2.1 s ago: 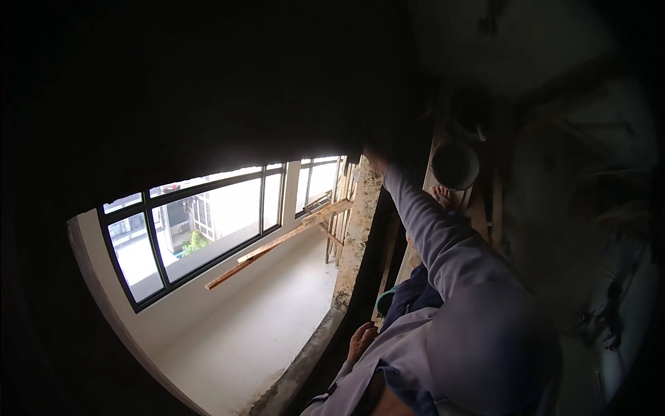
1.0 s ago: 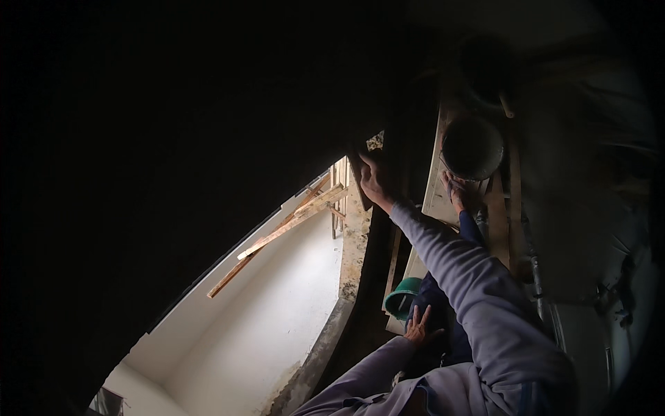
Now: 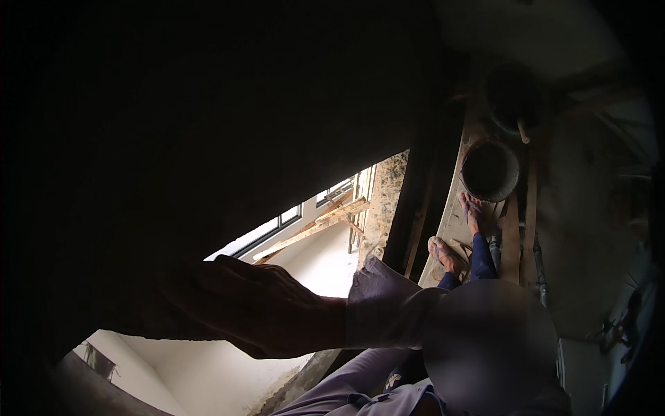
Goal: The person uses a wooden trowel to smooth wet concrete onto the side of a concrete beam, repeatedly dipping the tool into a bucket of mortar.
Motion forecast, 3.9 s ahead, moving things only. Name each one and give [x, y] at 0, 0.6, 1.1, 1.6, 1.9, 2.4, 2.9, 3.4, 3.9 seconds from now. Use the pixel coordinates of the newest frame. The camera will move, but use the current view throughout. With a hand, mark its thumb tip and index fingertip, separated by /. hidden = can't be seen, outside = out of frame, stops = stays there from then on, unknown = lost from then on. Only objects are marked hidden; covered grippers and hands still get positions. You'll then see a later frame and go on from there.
wooden trowel: [182, 291] [146, 319] [216, 293] [318, 216] [117, 358] [487, 230] [487, 183] [478, 179] [487, 190]
left hand: [438, 330]/[434, 309] [391, 351]/[391, 341] [374, 356]/[375, 345] [364, 355]/[362, 343] [367, 354]/[366, 343] [398, 346]/[397, 325] [426, 338]/[418, 312] unknown
right hand: [231, 297]/[198, 263] [185, 335]/[150, 298] [216, 280]/[207, 249] [301, 174]/[305, 170] [97, 346]/[80, 330] [495, 232]/[485, 225] [496, 178]/[489, 177] [482, 178]/[474, 176] [495, 212]/[485, 204]

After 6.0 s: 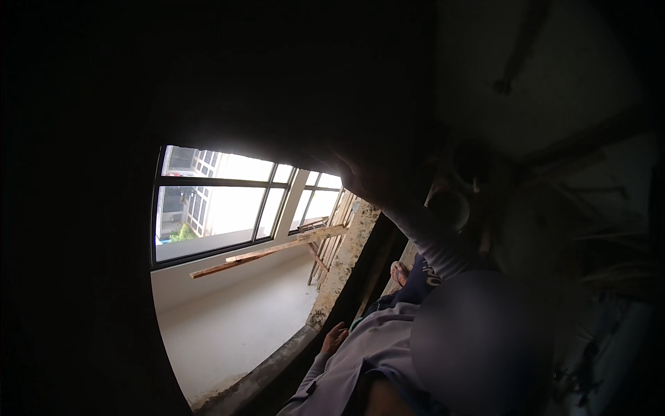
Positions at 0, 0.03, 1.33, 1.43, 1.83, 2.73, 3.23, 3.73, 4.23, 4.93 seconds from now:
wooden trowel: [338, 164] [320, 158] [344, 192] [353, 200] [302, 172] [282, 195] [282, 204] [311, 188] [309, 205] [345, 221]
left hand: [344, 332]/[342, 322] [344, 331]/[341, 322] [341, 328]/[337, 319] [343, 328]/[340, 319] [342, 326]/[338, 316] [325, 326]/[323, 318] [327, 332]/[325, 324] [324, 331]/[323, 323] [322, 329]/[320, 321] [328, 332]/[327, 324]
right hand: [347, 163]/[338, 148] [343, 160]/[334, 144] [336, 185]/[327, 168] [347, 189]/[339, 172] [310, 168]/[307, 151] [292, 189]/[290, 170] [298, 203]/[293, 183] [321, 171]/[325, 161] [307, 174]/[313, 162] [345, 202]/[348, 185]

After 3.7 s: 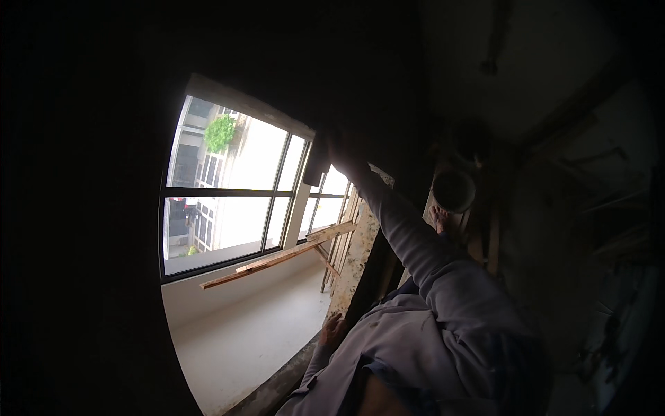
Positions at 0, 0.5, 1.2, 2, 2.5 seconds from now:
wooden trowel: [319, 156] [319, 162] [355, 188] [293, 154] [277, 149]
right hand: [327, 137]/[330, 129] [315, 130]/[319, 122] [354, 168]/[354, 153] [304, 151]/[302, 130] [285, 137]/[293, 115]

